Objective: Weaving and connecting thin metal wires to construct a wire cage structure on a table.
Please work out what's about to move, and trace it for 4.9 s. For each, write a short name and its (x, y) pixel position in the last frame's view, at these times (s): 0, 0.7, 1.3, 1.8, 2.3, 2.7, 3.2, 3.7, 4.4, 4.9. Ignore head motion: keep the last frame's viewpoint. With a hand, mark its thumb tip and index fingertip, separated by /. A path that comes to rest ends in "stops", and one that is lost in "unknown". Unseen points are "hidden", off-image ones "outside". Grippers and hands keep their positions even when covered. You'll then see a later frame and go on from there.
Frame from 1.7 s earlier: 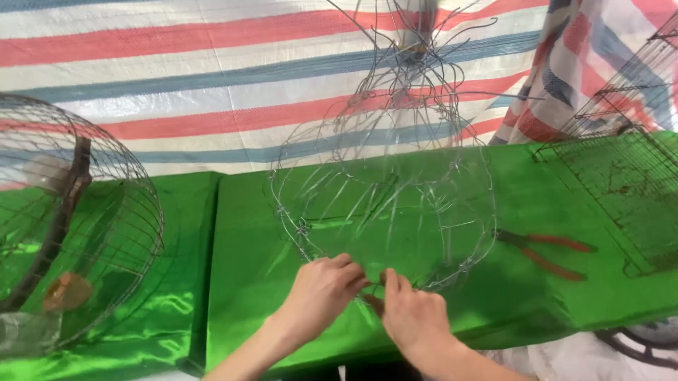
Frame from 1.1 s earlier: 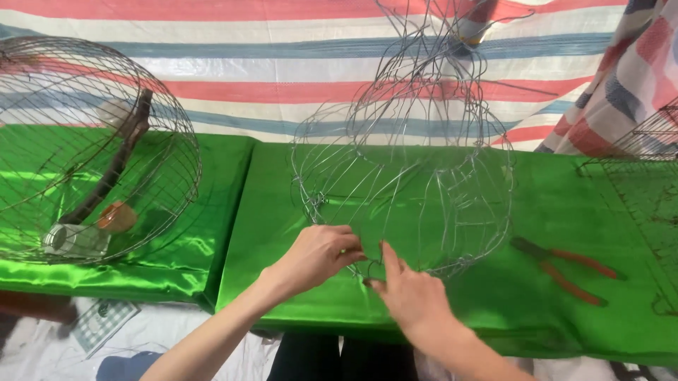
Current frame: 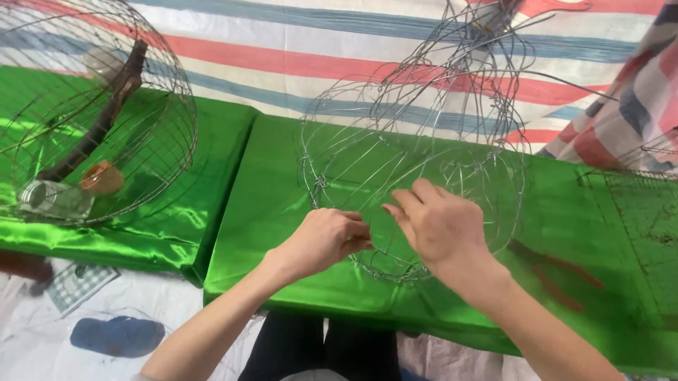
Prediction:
right hand: (386, 209)/(398, 202) (381, 203)/(384, 201) (433, 177)/(423, 155) (458, 211)/(481, 199) (431, 225)/(420, 220) (410, 198)/(394, 188) (395, 190)/(385, 186) (399, 215)/(401, 205) (386, 233)/(382, 245) (411, 289)/(402, 276)

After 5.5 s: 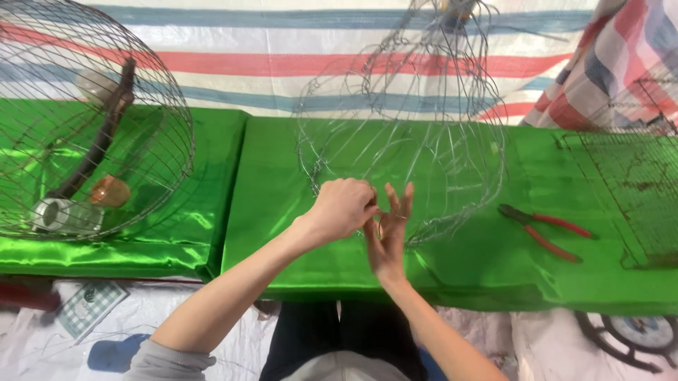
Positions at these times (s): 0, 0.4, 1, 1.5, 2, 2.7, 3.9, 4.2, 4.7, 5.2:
unfinished silver wire cage: (405, 129) (403, 118) (408, 111) (368, 5) (343, 66) (341, 73) (339, 83) (342, 87) stops
left hand: (373, 211)/(364, 211) (370, 199)/(361, 201) (388, 176)/(383, 181) (363, 120)/(363, 121) (342, 156)/(339, 158) (343, 157)/(340, 159) (347, 174)/(344, 177) (347, 178)/(344, 181) stops
right hand: (368, 215)/(414, 185) (361, 210)/(391, 174) (418, 180)/(425, 139) (385, 120)/(379, 63) (350, 154)/(356, 126) (364, 158)/(368, 139) (339, 161)/(334, 161) (335, 175)/(331, 170) (352, 198)/(343, 196) (351, 196)/(347, 205)

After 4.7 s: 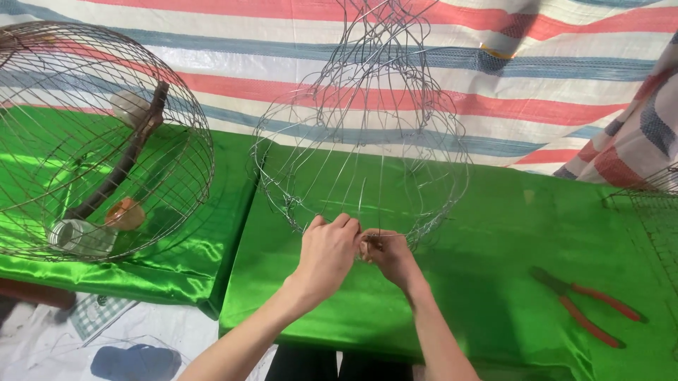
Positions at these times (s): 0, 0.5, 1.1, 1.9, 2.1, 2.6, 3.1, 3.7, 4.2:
thin metal wire strand: hidden (368, 220) (369, 232) (366, 223) (368, 222) (370, 228) (375, 242) (371, 247) (374, 280)
right hand: (366, 250)/(356, 247) (365, 253)/(359, 261) (371, 262)/(367, 247) (363, 263)/(363, 257) (373, 265)/(368, 257) (377, 267)/(374, 247) (370, 285)/(371, 261) (373, 282)/(370, 263) (387, 303)/(375, 276)

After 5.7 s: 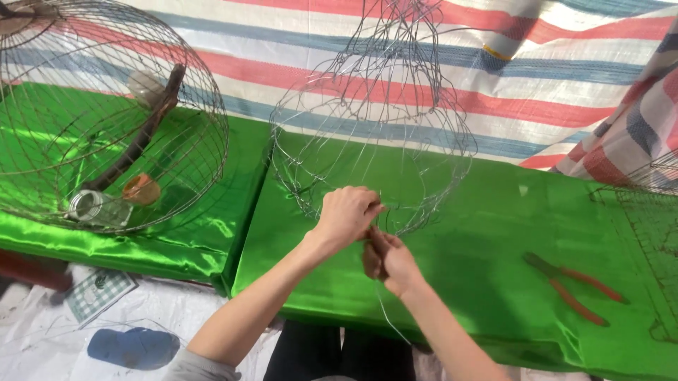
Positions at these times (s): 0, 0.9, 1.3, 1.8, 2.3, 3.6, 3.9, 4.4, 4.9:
thin metal wire strand: (377, 284) (374, 277) (358, 280) (365, 279) (365, 278) (393, 289) (411, 280) (414, 261) (415, 270)
left hand: (379, 208)/(373, 209) (373, 205)/(367, 203) (366, 210)/(366, 200) (378, 201)/(371, 212) (380, 198)/(371, 214) (384, 197)/(368, 218) (384, 195)/(369, 215) (370, 214)/(379, 186) (375, 220)/(382, 190)
right hand: (377, 226)/(363, 238) (368, 245)/(364, 233) (365, 244)/(365, 231) (365, 241)/(362, 235) (362, 241)/(360, 231) (367, 263)/(360, 254) (380, 258)/(374, 251) (374, 252)/(371, 245) (370, 254)/(366, 249)

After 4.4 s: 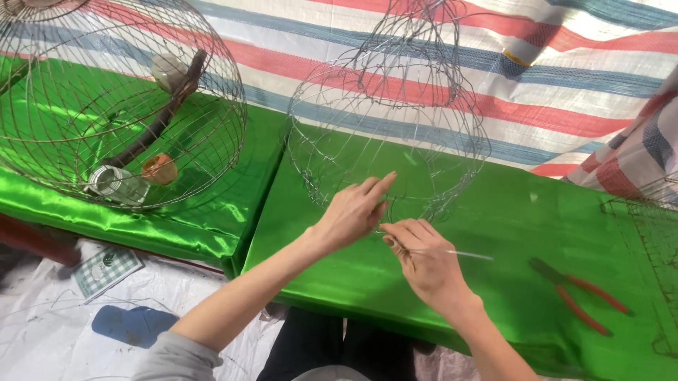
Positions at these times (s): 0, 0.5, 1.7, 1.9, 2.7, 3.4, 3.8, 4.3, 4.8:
thin metal wire strand: (426, 252) (427, 260) (410, 289) (400, 287) (383, 274) (377, 271) (379, 270) (381, 276) (383, 275)
left hand: (383, 205)/(395, 178) (387, 212)/(397, 182) (379, 217)/(398, 186) (375, 215)/(397, 189) (392, 206)/(391, 191) (393, 199)/(395, 183) (388, 197)/(395, 186) (384, 218)/(394, 197) (383, 217)/(392, 189)
right hand: (387, 240)/(384, 234) (384, 242)/(380, 237) (390, 245)/(383, 238) (383, 245)/(377, 231) (385, 226)/(371, 246) (380, 248)/(378, 263) (384, 250)/(382, 261) (385, 247)/(380, 256) (384, 245)/(383, 252)

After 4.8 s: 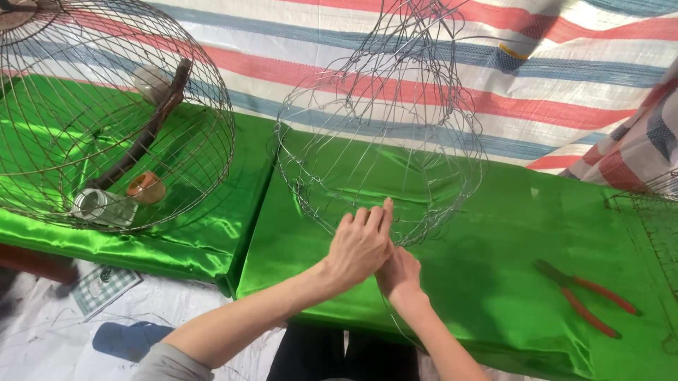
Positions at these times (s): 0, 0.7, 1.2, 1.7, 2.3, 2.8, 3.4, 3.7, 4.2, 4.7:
thin metal wire strand: (383, 291) (379, 287) (376, 281) (376, 283) (373, 285) (378, 281) (382, 280) (382, 280) (380, 296) (400, 305)
left hand: (380, 233)/(388, 203) (377, 212)/(386, 211) (376, 211)/(382, 206) (375, 216)/(385, 211) (381, 252)/(374, 236) (380, 229)/(378, 248) (375, 222)/(382, 239) (376, 221)/(382, 239) (376, 209)/(379, 238) (377, 212)/(378, 227)
right hand: (383, 260)/(382, 266) (381, 260)/(377, 269) (375, 258)/(375, 273) (369, 243)/(375, 270) (375, 258)/(371, 268) (378, 263)/(376, 269) (380, 266)/(377, 278) (383, 276)/(380, 290) (365, 269)/(374, 291) (375, 260)/(384, 288)

